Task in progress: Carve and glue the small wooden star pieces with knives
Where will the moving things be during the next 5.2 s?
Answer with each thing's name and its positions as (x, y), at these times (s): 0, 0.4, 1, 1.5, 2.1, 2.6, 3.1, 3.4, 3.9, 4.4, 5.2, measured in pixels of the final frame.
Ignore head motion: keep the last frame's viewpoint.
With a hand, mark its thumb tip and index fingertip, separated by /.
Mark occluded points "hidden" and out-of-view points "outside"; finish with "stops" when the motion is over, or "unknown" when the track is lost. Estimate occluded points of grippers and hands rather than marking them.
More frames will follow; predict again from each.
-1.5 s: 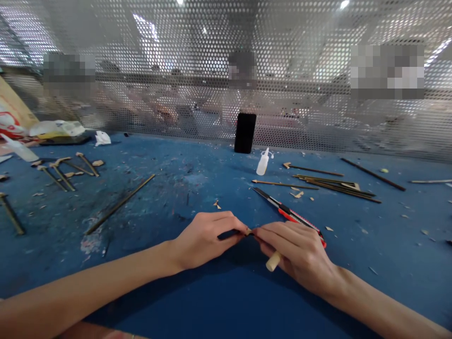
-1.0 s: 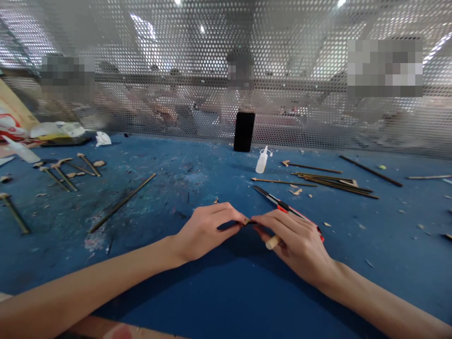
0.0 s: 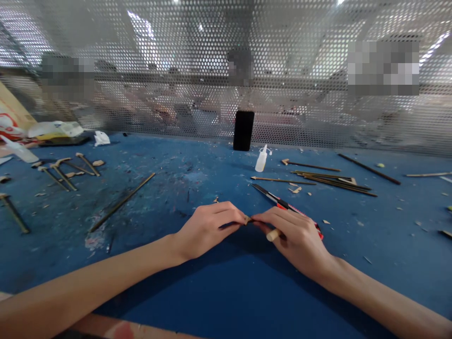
small wooden star: (248, 219) (239, 204) (249, 218) (248, 223) (240, 216) (241, 217) (250, 232) (250, 231) (249, 222) (251, 217) (252, 225)
wooden-handled carving knife: (274, 234) (263, 236) (264, 248) (264, 248) (268, 252) (277, 234) (305, 234) (292, 215) (281, 199) (283, 228) (284, 246)
left hand: (241, 223)/(246, 226) (239, 207)/(238, 204) (242, 221)/(246, 221) (242, 225)/(245, 223) (243, 216)/(244, 209) (241, 215)/(246, 212) (240, 237)/(250, 239) (238, 238)/(248, 240) (237, 233)/(250, 230) (241, 231)/(250, 229) (244, 238)/(253, 233)
right hand: (262, 224)/(254, 223) (250, 235)/(249, 222) (261, 222)/(253, 218) (258, 230)/(255, 228) (265, 249)/(257, 238) (273, 234)/(265, 229) (312, 216)/(314, 224) (278, 193)/(289, 205) (266, 203)/(272, 217) (262, 224)/(253, 221) (264, 235)/(256, 234)

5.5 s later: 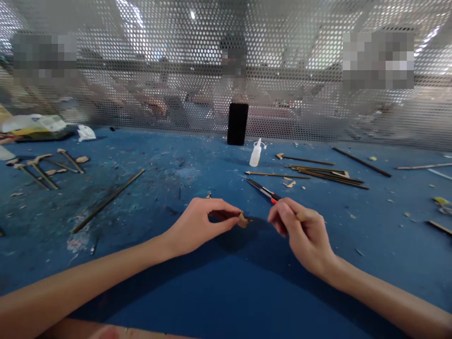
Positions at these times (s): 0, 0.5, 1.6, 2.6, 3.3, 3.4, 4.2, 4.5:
small wooden star: (243, 220) (236, 223) (238, 225) hidden (257, 246) (257, 246) (250, 244) (248, 245)
wooden-handled carving knife: (291, 218) (280, 220) (253, 202) hidden (281, 207) (281, 209) (272, 211) (270, 212)
left hand: (237, 220)/(245, 213) (236, 232)/(241, 219) (237, 228)/(241, 221) (294, 152)/(277, 212) (228, 204)/(238, 205) (227, 218)/(241, 214) (243, 251)/(250, 235) (242, 246)/(250, 243)
right hand: (279, 205)/(270, 224) (262, 212)/(261, 223) (241, 202)/(254, 212) (243, 217)/(251, 224) (266, 194)/(269, 216) (267, 195)/(268, 219) (260, 198)/(262, 222) (257, 199)/(259, 225)

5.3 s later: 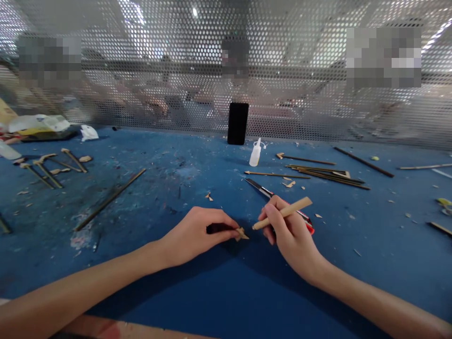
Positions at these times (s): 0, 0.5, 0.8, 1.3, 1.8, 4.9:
small wooden star: (242, 234) (239, 231) (239, 232) (234, 223) (237, 232) hidden
left hand: (237, 233)/(243, 232) (237, 231)/(240, 231) (238, 230)/(239, 230) (232, 234)/(235, 222) (232, 241)/(237, 237) unknown
right hand: (265, 203)/(264, 223) (258, 208)/(259, 227) (262, 202)/(262, 221) (253, 211)/(253, 213) (252, 211)/(257, 222) (221, 204)/(228, 211)

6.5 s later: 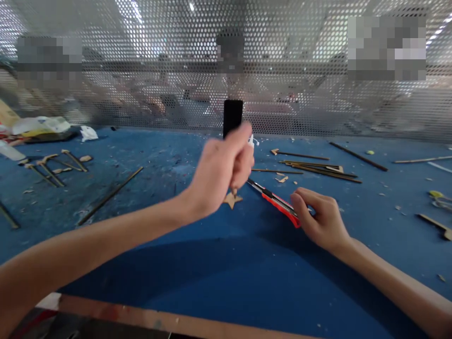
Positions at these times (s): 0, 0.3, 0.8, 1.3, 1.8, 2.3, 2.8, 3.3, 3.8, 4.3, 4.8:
small wooden star: (232, 200) (231, 221) (231, 223) (237, 203) (232, 213) (228, 207) (235, 222) (238, 228) (239, 229) stops
wooden-handled carving knife: (234, 190) (236, 192) (237, 193) (273, 222) (262, 230) (277, 261) (286, 213) (281, 227) (279, 217) (276, 214) (276, 214)
left hand: (254, 123)/(228, 176) (262, 161)/(231, 195) (234, 163)/(260, 184) (233, 205)/(225, 212) (233, 216)/(221, 225) (231, 211)/(221, 223) (233, 225)/(225, 221) (226, 230)/(236, 229) (234, 228)/(238, 228) (234, 231)/(240, 230) (235, 232)/(240, 231)
right hand: (293, 195)/(308, 218) (291, 199)/(306, 221) (236, 201)/(239, 183) (257, 216)/(265, 215) (250, 227)/(247, 224) (257, 244)/(253, 253) (265, 204)/(270, 214) (255, 219)/(259, 232) (258, 208)/(262, 226) (257, 206)/(259, 222) (256, 205)/(259, 223)

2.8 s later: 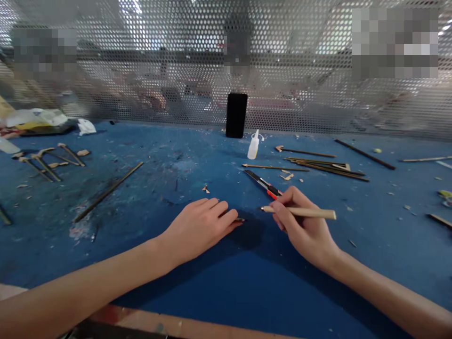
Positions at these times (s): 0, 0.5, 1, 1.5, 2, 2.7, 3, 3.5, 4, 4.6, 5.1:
small wooden star: (239, 220) (244, 227) (244, 227) (244, 230) (244, 231) (243, 223) (241, 225) (237, 224) (237, 224) (242, 224) (241, 224)
wooden-handled carving knife: (297, 212) (292, 227) (290, 216) (287, 213) (287, 213) (297, 221) (280, 235) (279, 242) (279, 240) (280, 231) (280, 232)
left hand: (239, 224)/(230, 219) (232, 229)/(242, 228) (240, 227)/(244, 226) (240, 230)/(246, 229) (241, 231)/(246, 230) (233, 224)/(242, 224) (230, 228)/(238, 224) (230, 227)/(231, 231) (230, 227)/(230, 230) (233, 223)/(235, 229) (232, 223)/(233, 231)
right hand: (274, 202)/(279, 212) (263, 218)/(267, 232) (268, 207)/(271, 225) (267, 204)/(268, 222) (265, 203)/(268, 222) (269, 208)/(274, 224) (255, 223)/(260, 225) (254, 231)/(259, 235) (253, 231)/(258, 234) (256, 218)/(248, 218) (255, 223)/(247, 225)

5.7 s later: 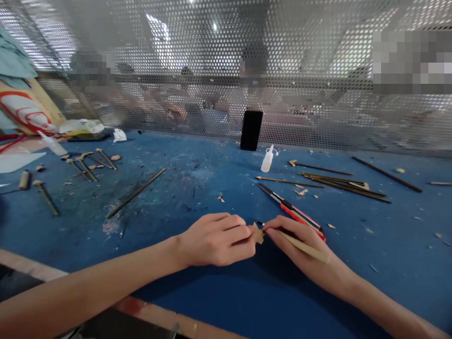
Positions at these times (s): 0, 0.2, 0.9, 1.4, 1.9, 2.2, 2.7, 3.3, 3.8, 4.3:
wooden-handled carving knife: (295, 241) (296, 240) (302, 245) (303, 252) (299, 253) (299, 240) (306, 231) (292, 248) (287, 252) (286, 249)
glue bottle with yellow label: (54, 145) (54, 145) (54, 145) (54, 145) (54, 145) (54, 145) (54, 145) (54, 145) (54, 145) (116, 164)
left hand: (253, 235)/(249, 240) (253, 238)/(252, 240) (258, 232)/(260, 227) (257, 232)/(257, 229) (257, 232)/(257, 228) (253, 232)/(258, 228) (250, 235)/(256, 234) (253, 235)/(256, 233) (222, 213)/(229, 200) (127, 157)/(113, 157)
right hand: (269, 233)/(261, 234) (267, 229)/(263, 235) (275, 231)/(266, 232) (275, 236)/(264, 231) (275, 236)/(265, 232) (275, 230)/(266, 230) (277, 226)/(281, 234) (273, 238)/(266, 238) (270, 242)/(268, 249) (266, 245)/(267, 239)

